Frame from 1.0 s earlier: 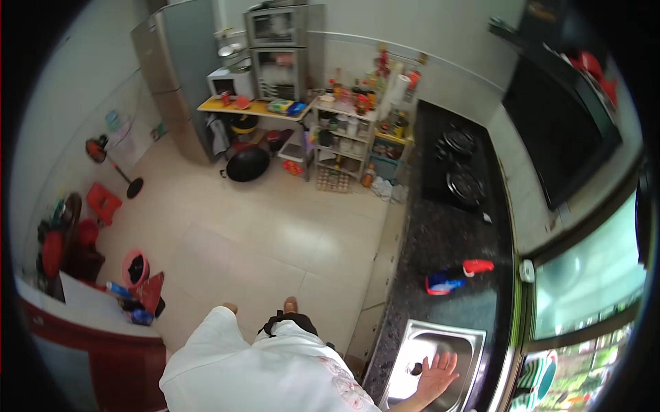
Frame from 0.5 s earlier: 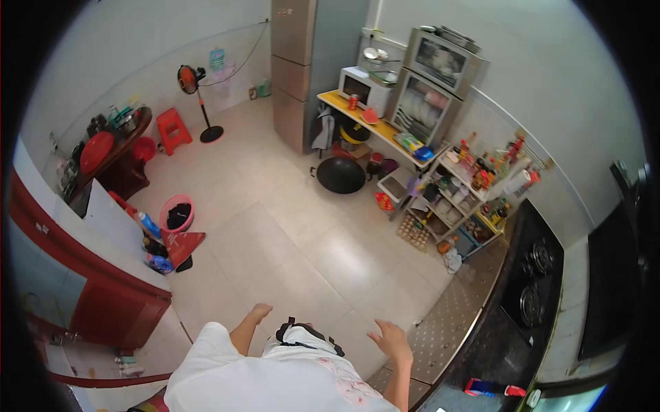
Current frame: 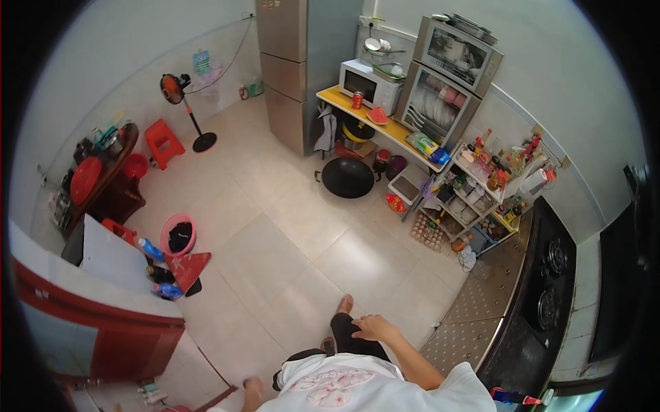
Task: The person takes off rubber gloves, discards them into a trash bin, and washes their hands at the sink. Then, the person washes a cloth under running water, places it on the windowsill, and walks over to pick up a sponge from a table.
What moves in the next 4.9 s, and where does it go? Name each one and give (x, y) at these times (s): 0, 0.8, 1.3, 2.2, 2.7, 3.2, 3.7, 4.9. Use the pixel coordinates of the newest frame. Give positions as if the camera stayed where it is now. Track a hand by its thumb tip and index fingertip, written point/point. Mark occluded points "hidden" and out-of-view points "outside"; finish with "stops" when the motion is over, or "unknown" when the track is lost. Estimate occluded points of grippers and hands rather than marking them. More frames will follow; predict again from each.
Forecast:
left hand: (256, 366)/(259, 369) (248, 274)/(250, 275) (264, 327)/(267, 330) (149, 83)/(157, 80) (161, 54)/(164, 53) (172, 61)/(174, 60) (143, 54)/(137, 44) (191, 47)/(201, 27)
right hand: (353, 335)/(355, 322) (317, 207)/(316, 199) (312, 212)/(315, 207) (241, 188)/(242, 190) (260, 160)/(263, 161) (241, 165)/(244, 167) (238, 163)/(240, 164) (213, 224)/(215, 226)

